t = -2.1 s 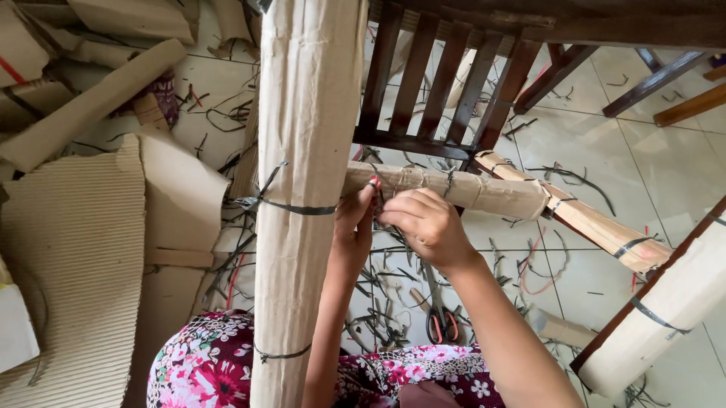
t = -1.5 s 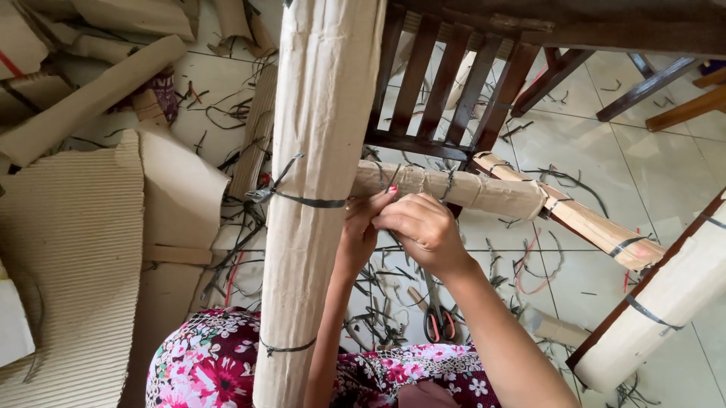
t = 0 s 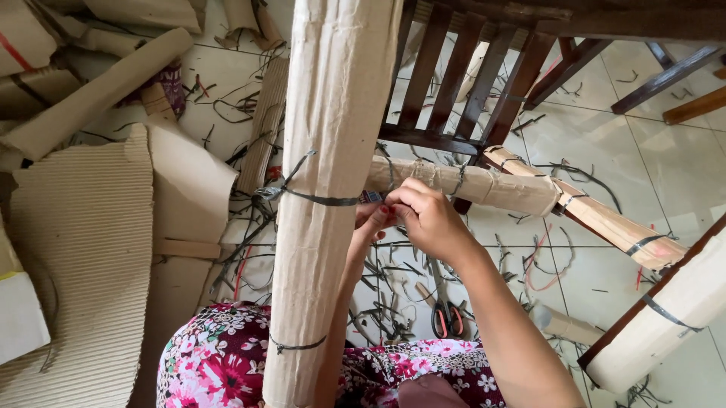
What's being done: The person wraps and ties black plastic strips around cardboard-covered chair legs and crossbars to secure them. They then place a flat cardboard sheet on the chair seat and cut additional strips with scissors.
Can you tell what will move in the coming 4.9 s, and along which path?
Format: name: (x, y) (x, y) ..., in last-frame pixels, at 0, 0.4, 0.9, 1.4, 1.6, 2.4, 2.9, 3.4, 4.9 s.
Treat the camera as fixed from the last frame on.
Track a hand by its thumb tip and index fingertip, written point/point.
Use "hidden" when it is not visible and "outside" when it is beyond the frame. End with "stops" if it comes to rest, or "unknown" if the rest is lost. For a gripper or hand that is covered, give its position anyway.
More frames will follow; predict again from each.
black plastic strip: (389, 188) (380, 190) (387, 186) (387, 163) (385, 163) (393, 144) (394, 150) (392, 158) (391, 166)
left hand: (390, 201)/(395, 202) (367, 212)/(376, 206) (391, 214)/(382, 208) (384, 187)/(398, 176) (380, 179)/(371, 153) (387, 161)/(386, 151) (383, 161)/(384, 157) (378, 156)/(386, 150) (386, 171)/(375, 177)
right hand: (390, 202)/(383, 205) (388, 167)/(388, 169) (384, 144)/(389, 149) (384, 144)/(382, 142) (383, 143)/(381, 141) (407, 139)/(412, 127) (390, 148)/(385, 116) (390, 162)/(385, 156) (392, 154)/(388, 159)

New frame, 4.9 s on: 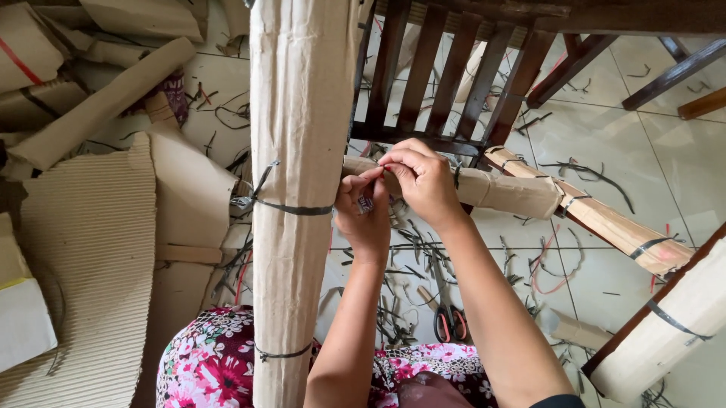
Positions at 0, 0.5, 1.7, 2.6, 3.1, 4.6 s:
black and red scissors: (444, 298) (444, 298) (444, 298) (444, 298) (444, 298) (405, 250)
black plastic strip: (383, 170) (380, 173) (381, 167) (381, 192) (374, 186) (377, 198)
left hand: (379, 175)/(368, 182) (375, 174)/(370, 187) (379, 186)/(381, 193) (393, 223)/(395, 203) (387, 222)/(390, 217) (359, 234)/(376, 240)
right hand: (384, 158)/(380, 163) (385, 167)/(382, 175) (392, 159)/(385, 150) (393, 240)/(394, 236) (462, 318)/(458, 320) (437, 285)/(410, 298)

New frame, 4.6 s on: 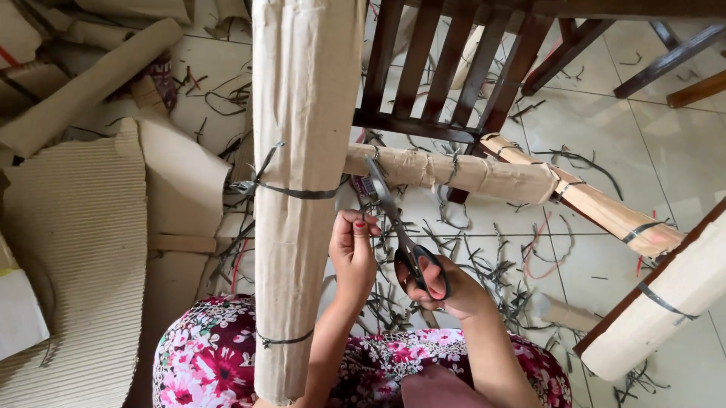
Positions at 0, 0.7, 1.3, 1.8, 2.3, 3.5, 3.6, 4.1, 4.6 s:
black and red scissors: (400, 233) (354, 316) (345, 317) stops
black plastic strip: (372, 181) (372, 159) stops
black plastic strip: hidden hidden hidden (392, 259) (439, 265) (507, 185) (505, 185) (481, 194) (488, 191)
left hand: (354, 217)/(372, 223) (386, 367)/(379, 354) (392, 394)/(370, 351) (399, 333)/(385, 300) (411, 286)/(415, 289) (494, 212)/(505, 208) (492, 209)/(502, 206) (470, 220)/(466, 204) (497, 207)/(497, 196)
right hand: (432, 267)/(405, 281) (389, 329)/(372, 313) (372, 275)/(374, 266) (409, 268)/(406, 260) (469, 254)/(467, 248) (515, 154)/(525, 147) (514, 154)/(532, 146) (498, 152)/(496, 161) (495, 150)/(490, 165)

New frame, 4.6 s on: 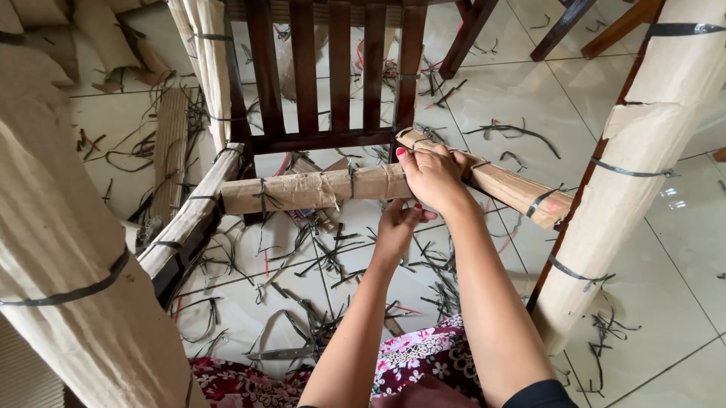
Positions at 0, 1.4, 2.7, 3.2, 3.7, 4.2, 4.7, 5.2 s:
black plastic strip: (408, 190) (435, 184) (426, 176) (423, 176) (417, 176) (422, 183) (424, 187) (423, 179)
left hand: (420, 204)/(420, 192) (434, 227)/(437, 230) (429, 198)/(422, 154) (417, 194)/(405, 151) (410, 188)/(387, 145) (414, 203)/(402, 186) (416, 210)/(423, 205) (413, 213)/(414, 215)
right hand: (399, 150)/(406, 163) (446, 187)/(439, 189) (439, 180)/(441, 178) (430, 191)/(432, 189) (430, 193)/(421, 197) (434, 198)/(426, 198) (433, 203)/(431, 202) (432, 148)/(433, 150)

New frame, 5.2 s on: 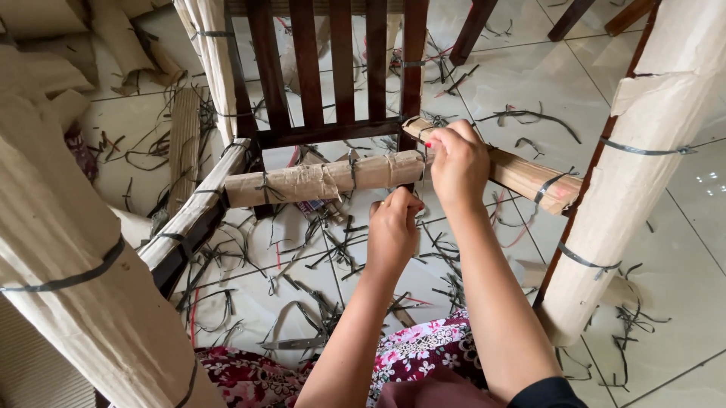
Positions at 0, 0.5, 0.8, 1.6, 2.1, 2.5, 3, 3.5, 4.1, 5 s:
black plastic strip: (424, 172) (422, 168) (423, 161) (418, 158) (413, 146) (426, 145) (425, 146) (424, 135) (422, 146) (416, 149)
left hand: (415, 207)/(415, 209) (412, 207)/(417, 194) (424, 173)/(426, 172) (416, 172)/(420, 167) (409, 153)/(403, 139) (410, 149)/(419, 144) (414, 147)/(419, 148) (416, 145)/(412, 154) (419, 167)/(409, 129) (413, 174)/(412, 129)
right hand: (433, 140)/(433, 142) (425, 144)/(422, 144) (422, 142)/(419, 140) (419, 141)/(417, 140) (421, 143)/(420, 141) (434, 143)/(438, 147) (449, 141)/(466, 123) (426, 150)/(438, 131) (430, 153)/(422, 152) (422, 148)/(420, 149)

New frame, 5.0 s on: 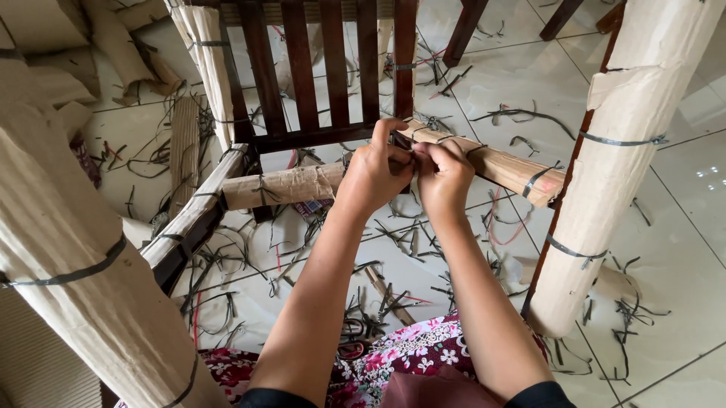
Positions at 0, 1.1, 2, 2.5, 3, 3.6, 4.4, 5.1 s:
black and red scissors: hidden hidden hidden (338, 330) (371, 308) (387, 236) (385, 225) (395, 212)
black plastic strip: (412, 148) (416, 154) (410, 166) stops
left hand: (410, 173)/(406, 129) (410, 160)/(409, 156) (390, 213)/(395, 197) (357, 381)/(356, 358) (350, 368)/(347, 372) (346, 369)/(345, 370) (337, 376)/(373, 340) (337, 374)/(374, 336)
right hand: (418, 147)/(415, 149) (424, 155)/(417, 147) (416, 247)/(412, 242) (343, 317)/(344, 322) (388, 335)/(396, 317) (350, 253)/(375, 252) (360, 236)/(379, 237) (368, 219)/(382, 223)

